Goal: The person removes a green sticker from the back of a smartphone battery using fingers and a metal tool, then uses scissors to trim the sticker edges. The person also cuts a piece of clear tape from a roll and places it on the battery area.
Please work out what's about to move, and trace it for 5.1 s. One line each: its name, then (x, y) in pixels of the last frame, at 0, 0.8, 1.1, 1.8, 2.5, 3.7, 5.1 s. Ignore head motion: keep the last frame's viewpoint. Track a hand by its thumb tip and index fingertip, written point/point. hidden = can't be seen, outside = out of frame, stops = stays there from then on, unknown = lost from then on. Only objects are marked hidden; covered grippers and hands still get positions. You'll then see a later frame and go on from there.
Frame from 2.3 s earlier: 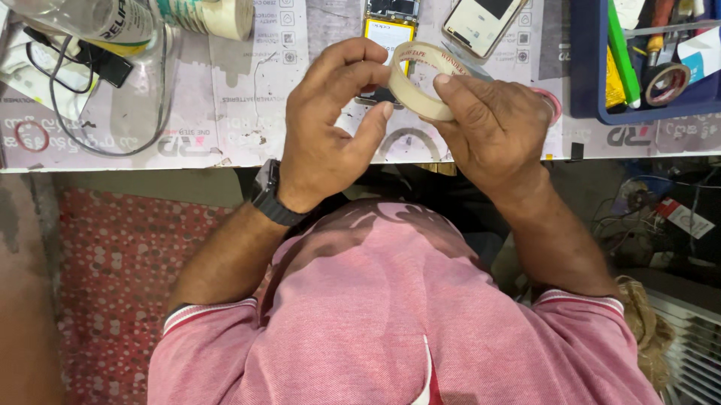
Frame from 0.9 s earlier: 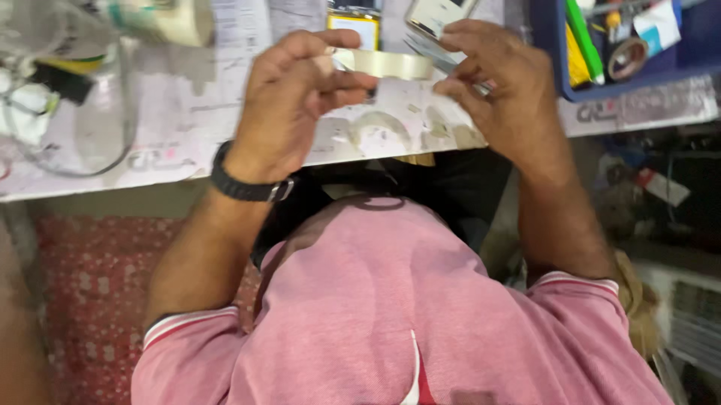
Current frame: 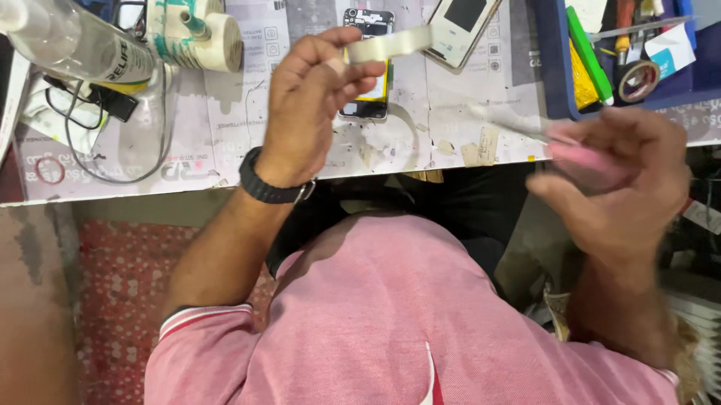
roll of clear tape: (389, 45) (349, 26) (357, 22) (436, 74) (417, 21) (445, 71) (445, 59)
pink-handled scissors: (558, 144) (483, 96) (485, 92) (489, 51) (422, 158) (484, 128) (480, 64)
small piece of clear tape: hidden hidden hidden hidden hidden (398, 73) (411, 84)
left hand: (336, 68)/(344, 69) (319, 47)/(323, 48) (327, 47)/(330, 50) (376, 79)/(387, 78) (357, 46)/(366, 50) (382, 73)/(385, 83) (395, 83)/(406, 92)
right hand: (538, 139)/(558, 118) (488, 145)/(488, 149) (483, 146)/(491, 134) (452, 86)/(523, 31) (439, 202)/(416, 175) (448, 159)/(482, 110) (414, 94)/(427, 91)

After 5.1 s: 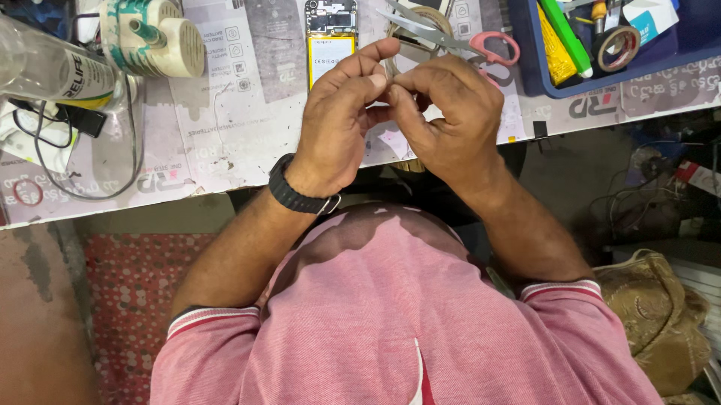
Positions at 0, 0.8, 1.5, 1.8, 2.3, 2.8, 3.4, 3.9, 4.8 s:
small piece of clear tape: (389, 77) (370, 74) (375, 75) (381, 79) (389, 90) (389, 91) (400, 85) hidden hidden
left hand: (373, 78)/(386, 86) (356, 77)/(375, 80) (363, 77)/(384, 66) (368, 81)/(393, 67) (372, 87)/(396, 70) (376, 91)/(402, 71) (364, 91)/(380, 78) (349, 86)/(306, 53) (357, 83)/(309, 42)
right hand: (393, 87)/(404, 83) (445, 98)/(423, 125) (421, 131)/(413, 123) (397, 114)/(437, 106) (394, 88)/(409, 90) (399, 96)/(399, 90) (417, 88)/(424, 82) (382, 115)/(388, 67) (388, 100)/(409, 48)

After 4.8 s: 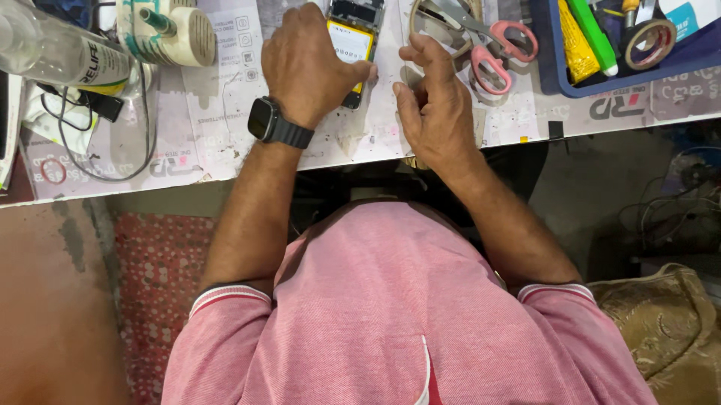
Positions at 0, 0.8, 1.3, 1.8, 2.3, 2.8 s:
opened smartphone with yellow-edged battery: (350, 47) (346, 45) (373, 82) (365, 79) (366, 65) (363, 80)
left hand: (369, 70)/(321, 27) (343, 60)/(321, 20) (288, 57)/(346, 75) (340, 79)/(385, 47) (367, 85)/(382, 63) (354, 84)/(376, 62)
right hand: (399, 88)/(421, 33) (391, 80)/(413, 21) (409, 39)/outside (374, 27)/outside (337, 68)/outside (351, 74)/outside

